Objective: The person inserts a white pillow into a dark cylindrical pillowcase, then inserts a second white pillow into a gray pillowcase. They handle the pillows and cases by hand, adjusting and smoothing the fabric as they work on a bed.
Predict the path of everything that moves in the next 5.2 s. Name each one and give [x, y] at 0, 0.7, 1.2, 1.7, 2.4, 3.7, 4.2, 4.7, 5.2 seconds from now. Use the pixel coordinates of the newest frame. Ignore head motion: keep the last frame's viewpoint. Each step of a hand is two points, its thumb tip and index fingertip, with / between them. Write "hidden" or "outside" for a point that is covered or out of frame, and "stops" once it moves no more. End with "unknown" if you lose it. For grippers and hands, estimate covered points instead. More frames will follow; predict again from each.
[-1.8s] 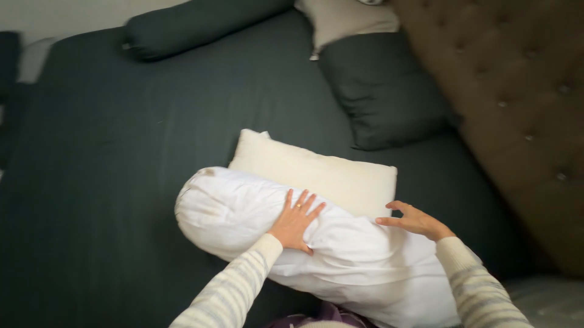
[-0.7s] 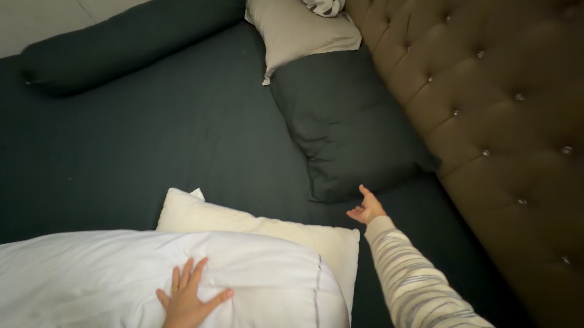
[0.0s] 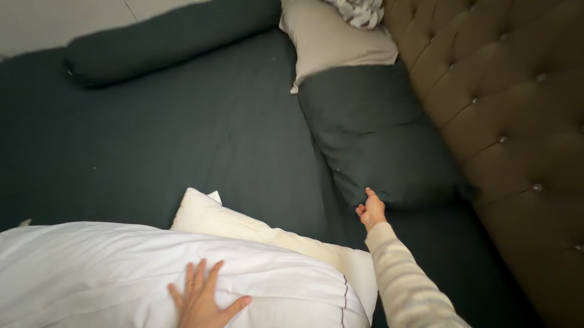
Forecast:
white bolster pillow: [178, 278] outside stops
dark green pillowcase: [379, 138] [338, 240] outside outside outside outside outside outside outside
white pillow with dark piping: hidden hidden [121, 267] outside outside outside outside outside outside
left hand: [248, 302]/[220, 263] [138, 264]/[165, 210] [48, 319]/[105, 290] outside outside outside outside outside outside
right hand: [367, 186]/[367, 192] [288, 175]/[332, 172] outside outside outside outside outside outside outside

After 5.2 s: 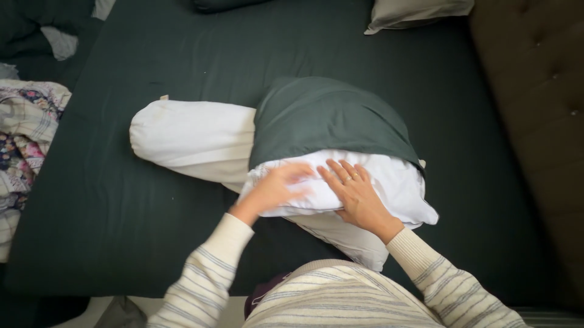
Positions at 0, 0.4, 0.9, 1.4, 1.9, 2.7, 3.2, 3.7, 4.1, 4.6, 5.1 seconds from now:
dark green pillowcase: [328, 118] [336, 112] [335, 108] [320, 97] [317, 92] [329, 108] [289, 40] [253, 127] [244, 131] [242, 132] [281, 95]
white pillow with dark piping: [342, 187] [350, 180] [348, 172] [344, 178] [344, 180] [373, 209] [434, 127] [370, 146] [367, 154] [354, 161] [345, 188]
left hand: [313, 190]/[316, 172] [282, 152]/[269, 141] [267, 117]/[263, 118] [292, 102]/[285, 92] [288, 94]/[282, 93] [293, 104]/[291, 101] [269, 27]/[274, 24] [255, 144]/[260, 140] [258, 171]/[248, 171] [239, 191]/[217, 173] [207, 147]/[175, 134]
right hand: [336, 211]/[319, 167] [313, 216]/[319, 162] [343, 197]/[337, 183] [397, 253]/[387, 223] [276, 144]/[313, 128] [374, 219]/[367, 193] [450, 103]/[439, 88] [368, 178]/[353, 144] [296, 196]/[275, 152] [282, 177]/[276, 170] [283, 190]/[272, 180]

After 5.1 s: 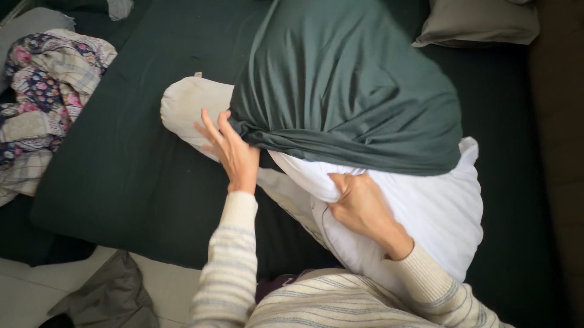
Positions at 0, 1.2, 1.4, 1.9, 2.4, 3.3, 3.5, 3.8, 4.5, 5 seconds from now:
dark green pillowcase: [347, 96] [340, 86] [344, 88] [325, 97] [318, 97] [316, 105] [323, 103] [325, 106] [299, 121] [157, 98]
white pillow with dark piping: [401, 214] [435, 190] [438, 190] [437, 176] [440, 183] [420, 173] [420, 170] [416, 179] [412, 187] [416, 179]
left hand: [256, 132]/[230, 113] [298, 113]/[306, 113] [306, 113]/[317, 111] [303, 125]/[308, 117] [276, 138]/[272, 119] [300, 99]/[300, 70] [327, 127]/[319, 90] [302, 95]/[297, 103] [299, 118]/[289, 104] [110, 61]/[102, 62]
right hand: [332, 198]/[322, 185] [321, 158]/[318, 133] [340, 157]/[331, 125] [331, 146]/[328, 129] [349, 132]/[342, 123] [397, 227]/[386, 205] [395, 225]/[381, 203] [328, 212]/[352, 177] [339, 201]/[339, 191] [408, 182]/[410, 168]

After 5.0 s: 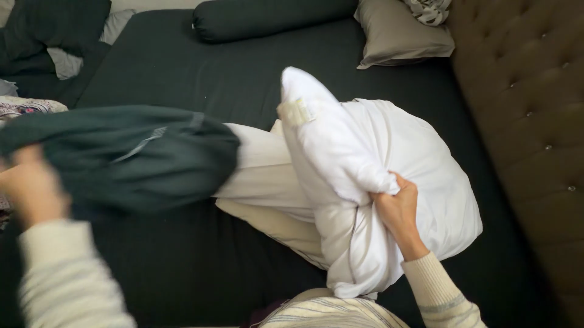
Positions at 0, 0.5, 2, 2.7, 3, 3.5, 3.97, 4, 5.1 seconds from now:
dark green pillowcase: [123, 159] [94, 312] stops
white pillow with dark piping: [379, 182] [362, 150] [330, 117] [320, 129] [318, 139] [323, 135] [321, 122] [326, 119] [362, 80]
gray pillowcase: [400, 38] [400, 38] [400, 38] [400, 38] [400, 38] [394, 33] [405, 19] [407, 19] outside
spotted light cloth: [429, 11] [429, 11] [429, 11] [429, 11] [429, 11] [429, 11] [428, 5] [427, 7] [439, 66]
right hand: [372, 187]/[371, 174] [342, 98]/[340, 88] [418, 65]/[419, 66] [394, 74]/[391, 83] [382, 72]/[377, 87] [371, 72]/[369, 74] [393, 69]/[386, 74] [392, 72]/[385, 77] [407, 58]/[407, 73]

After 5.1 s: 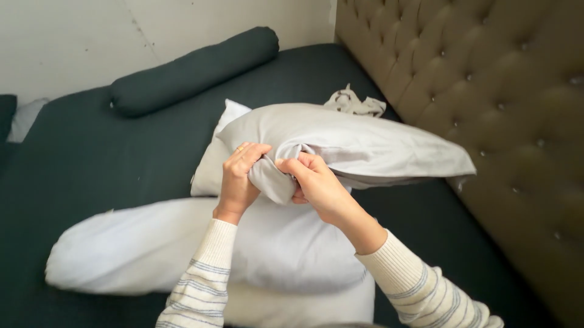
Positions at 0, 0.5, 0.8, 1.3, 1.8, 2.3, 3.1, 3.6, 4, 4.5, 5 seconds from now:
gray pillowcase: [333, 146] outside hidden hidden hidden hidden outside outside outside outside outside
off-white textured pillow: hidden hidden hidden hidden hidden hidden outside [294, 327] [332, 313] [379, 296] outside
left hand: [267, 160]/[266, 148] [184, 248]/[181, 240] [232, 293]/[226, 279] [319, 317]/[317, 307] [249, 306]/[250, 286] [241, 298]/[252, 278] [235, 292]/[239, 268] [253, 279]/[254, 259] [304, 284]/[302, 266] [357, 325]/[359, 305] outside
right hand: [280, 160]/[285, 173] [337, 283]/[333, 266] [318, 313]/[328, 289] [315, 289]/[317, 278] [334, 296]/[338, 294] [301, 315]/[291, 296] outside [378, 284]/[407, 258] [399, 258]/[395, 258] [393, 218]/[394, 220] [329, 248]/[331, 230]

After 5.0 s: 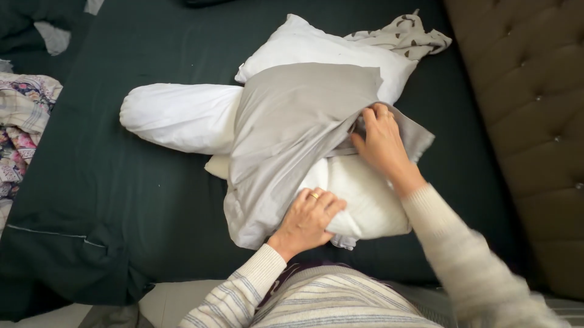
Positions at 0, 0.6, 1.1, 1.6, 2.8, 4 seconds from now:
gray pillowcase: [297, 128] [321, 128] [338, 117] [337, 114] [333, 91] [346, 111]
off-white textured pillow: [351, 196] [337, 197] [363, 184] [374, 187] [399, 211] [384, 206]
left hand: [335, 230]/[342, 207] [257, 186]/[239, 172] [275, 158]/[278, 150] [278, 137]/[273, 129] [323, 112]/[317, 104] [283, 98]/[283, 93]
right hand: [353, 139]/[361, 123] [368, 206]/[358, 176] [318, 206]/[348, 156] [347, 194]/[347, 176] [338, 158]/[353, 135] [453, 271]/[448, 248]

